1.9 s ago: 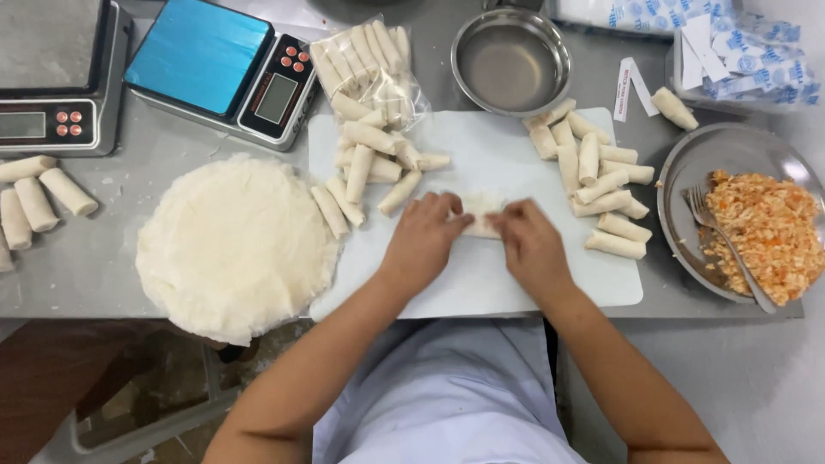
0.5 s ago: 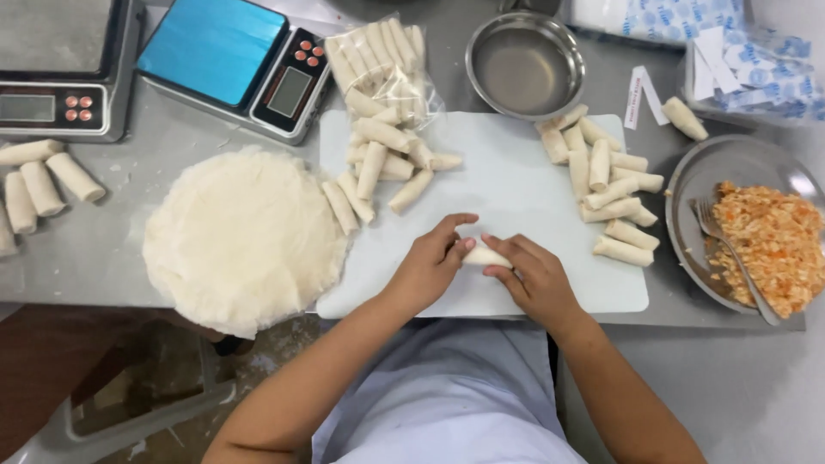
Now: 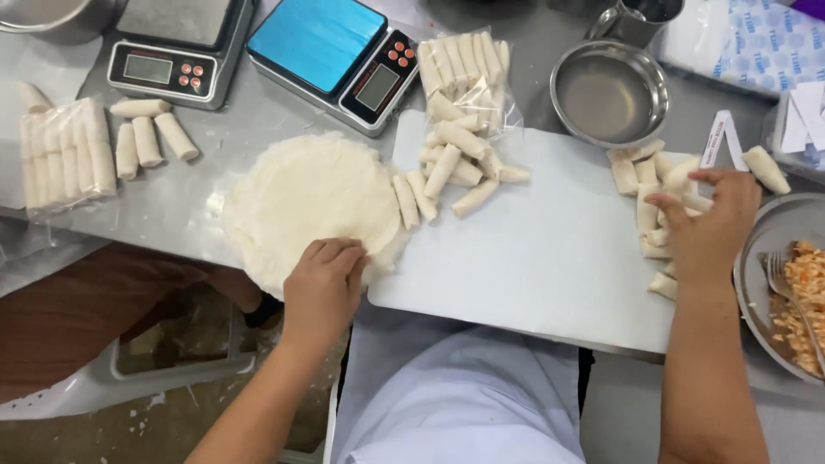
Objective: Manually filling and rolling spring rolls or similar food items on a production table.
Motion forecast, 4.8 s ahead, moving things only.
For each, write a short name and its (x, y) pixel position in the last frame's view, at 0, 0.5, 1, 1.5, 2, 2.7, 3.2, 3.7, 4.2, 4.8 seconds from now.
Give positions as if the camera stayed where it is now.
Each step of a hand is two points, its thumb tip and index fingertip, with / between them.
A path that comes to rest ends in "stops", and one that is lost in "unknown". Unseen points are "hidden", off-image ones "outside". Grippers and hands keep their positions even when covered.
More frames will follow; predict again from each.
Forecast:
metal fork: (797, 307) (797, 307) (797, 307) (803, 316) (808, 335) (670, 300) (797, 304) (797, 321) stops
spring roll: (597, 217) (670, 149) stops
spring roll wrapper: hidden (394, 265) (576, 243) (558, 272) (558, 272) (558, 272) (561, 248) (563, 254) (538, 245) (552, 244)
left hand: (363, 257)/(363, 255) (376, 236)/(392, 239) (517, 268)/(542, 263) (518, 302)/(544, 294) (511, 298)/(536, 292) (522, 303)/(540, 299) (520, 230)/(540, 218) (524, 265)/(541, 263) (495, 260)/(506, 254) (540, 308)/(554, 263)
right hand: (647, 192)/(696, 183) (463, 292)/(484, 189) (626, 278)/(627, 269) outside (820, 365)/(820, 359) (676, 342)/(675, 316) (801, 343)/(805, 328) (590, 277)/(607, 274) (538, 290)/(543, 270) (559, 241)/(565, 196)

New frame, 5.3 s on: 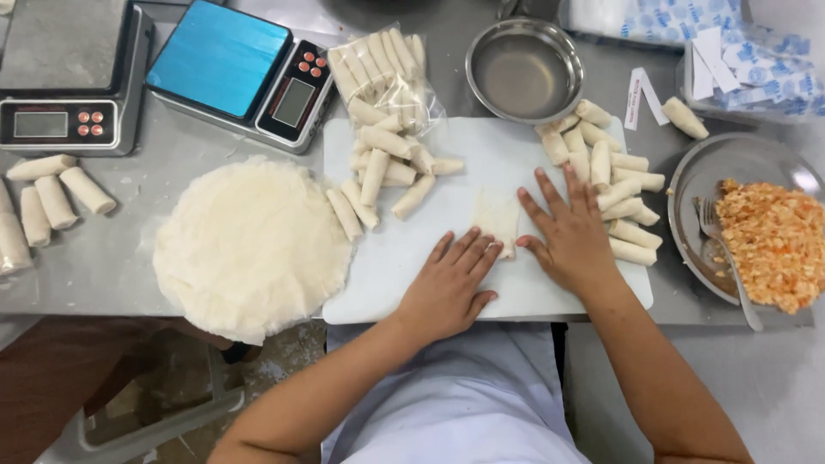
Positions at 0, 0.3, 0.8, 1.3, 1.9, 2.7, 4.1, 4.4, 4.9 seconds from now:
metal fork: (727, 258) (727, 258) (727, 258) (727, 258) (727, 258) (727, 258) (719, 244) (766, 249) (753, 263)
spring roll wrapper: (496, 226) (496, 225) (502, 216) (504, 223) (506, 235) hidden (382, 117) stops
left hand: (497, 297)/(500, 246) (478, 232)/(493, 231) (478, 213)/(490, 211) (479, 237)/(493, 202) (485, 240)/(497, 209) (322, 276)/(324, 276) (466, 314)/(477, 308) (468, 305)/(479, 304) (464, 298)/(477, 296)
right hand: (512, 245)/(517, 193) (501, 243)/(507, 229) (517, 217)/(510, 212) (510, 238)/(515, 212) (499, 252)/(506, 219) (367, 170)/(364, 112) (736, 262)/(754, 270) (783, 282)/(782, 258) (755, 318)/(757, 277)

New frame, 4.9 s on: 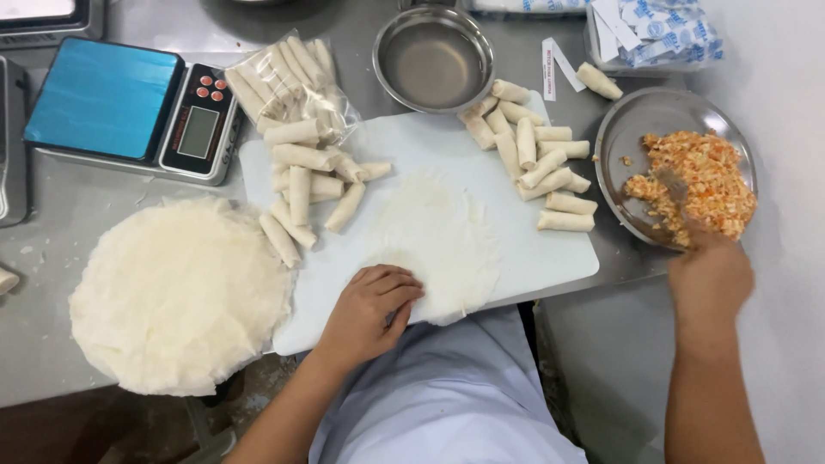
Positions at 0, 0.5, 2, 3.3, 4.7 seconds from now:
metal fork: (683, 209) (473, 256) (655, 207) stops
spring roll wrapper: (436, 247) (436, 247) (415, 220) (421, 224) (424, 200)
left hand: (410, 301)/(423, 297) (411, 305)/(421, 300) (402, 267)/(399, 235) (433, 295)/(416, 235) (391, 216)/(406, 195)
right hand: (692, 261)/(689, 222) (520, 278)/(501, 277) (428, 252)/(429, 247) (459, 238)/(449, 227) (426, 212)/(428, 190)

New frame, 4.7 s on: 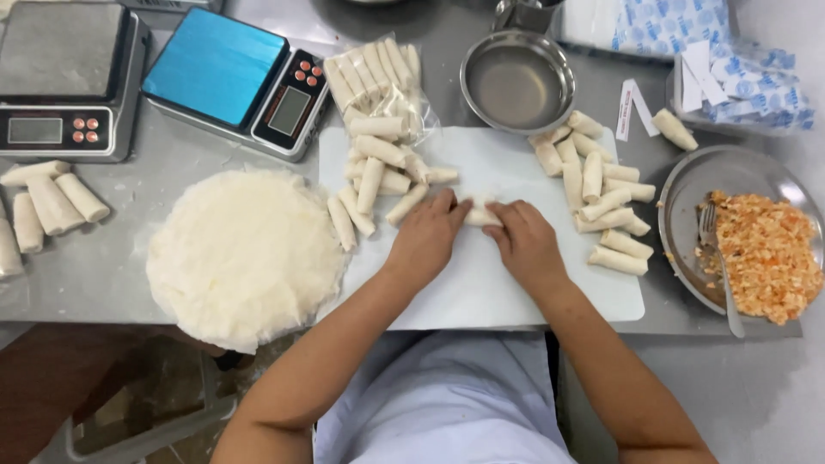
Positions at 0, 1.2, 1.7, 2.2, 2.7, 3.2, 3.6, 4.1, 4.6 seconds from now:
metal fork: (719, 264) (719, 264) (719, 264) (719, 264) (719, 264) (716, 252) (785, 304) (722, 302) (537, 288)
spring roll wrapper: (481, 214) (457, 267) (428, 261) (399, 255) (369, 250) stops
spring roll wrapper: hidden hidden hidden (328, 287) (515, 221) (497, 266) (491, 263) stops
left hand: (449, 223)/(467, 206) (408, 271)/(410, 254) (311, 279)/(312, 274) (282, 251)/(301, 241) (470, 217)/(470, 177) (444, 284)/(484, 271) (479, 306)/(496, 303) (475, 325)/(496, 312) (478, 324)/(480, 323)
right hand: (483, 226)/(489, 205) (439, 284)/(438, 263) (349, 231)/(352, 208) (401, 255)/(363, 192) (570, 268)/(595, 235) (714, 280)/(733, 295) (806, 378)/(799, 322) (752, 340)/(741, 310) (585, 308)/(575, 316)

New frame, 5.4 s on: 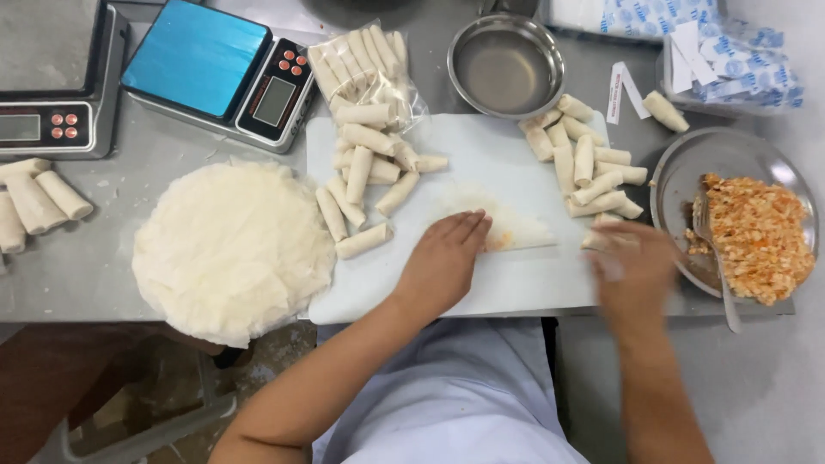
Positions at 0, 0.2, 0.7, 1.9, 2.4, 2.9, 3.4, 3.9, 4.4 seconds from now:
spring roll wrapper: (499, 227) (477, 230) (480, 234) (473, 228) (476, 230) (476, 220) (475, 216) (478, 221) (468, 255)
left hand: (463, 253)/(487, 219) (473, 283)/(491, 264) (461, 277)/(474, 248) (489, 297)/(486, 253) (458, 243)/(472, 240) (457, 238)/(466, 228) (458, 226)/(471, 207) (455, 232)/(469, 214) (457, 258)/(461, 216)
right hand: (593, 247)/(603, 232) (490, 275)/(492, 251) (497, 249)/(508, 249) (468, 238)/(455, 191) (488, 250)/(488, 240) (489, 239)/(486, 223) (481, 225)/(479, 207) (477, 231)/(486, 218) (449, 274)/(456, 249)

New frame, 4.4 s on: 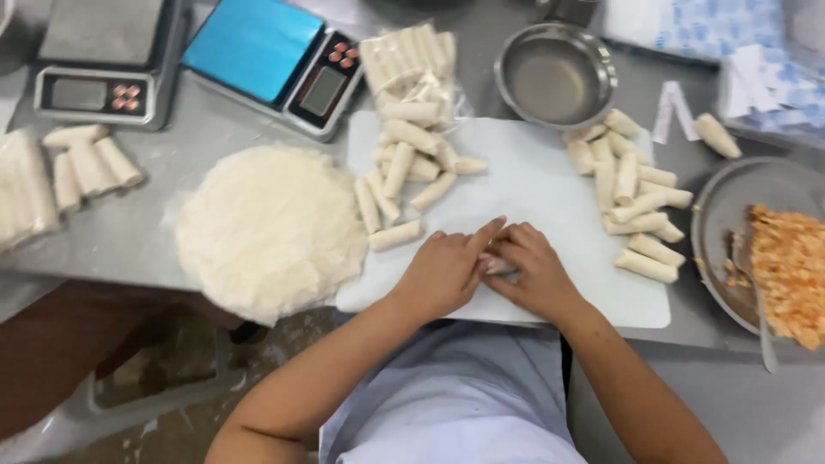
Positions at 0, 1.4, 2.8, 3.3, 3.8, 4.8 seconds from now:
metal fork: (755, 296) (755, 296) (776, 294) (725, 292) (740, 285) (777, 269)
spring roll wrapper: (498, 263) hidden (419, 194) stops
spring roll wrapper: hidden (501, 262) (523, 257) (523, 257) (521, 251) (525, 240)
left hand: (488, 264)/(496, 223) (452, 228)/(442, 202) (518, 327)/(540, 285) (509, 314)/(531, 283) (503, 283)/(504, 283) (494, 265)/(511, 254)
right hand: (476, 279)/(485, 256) (573, 238)/(589, 218) (785, 327)/(783, 300) (732, 324)/(719, 336) (681, 297)/(668, 305) (542, 256)/(568, 257)

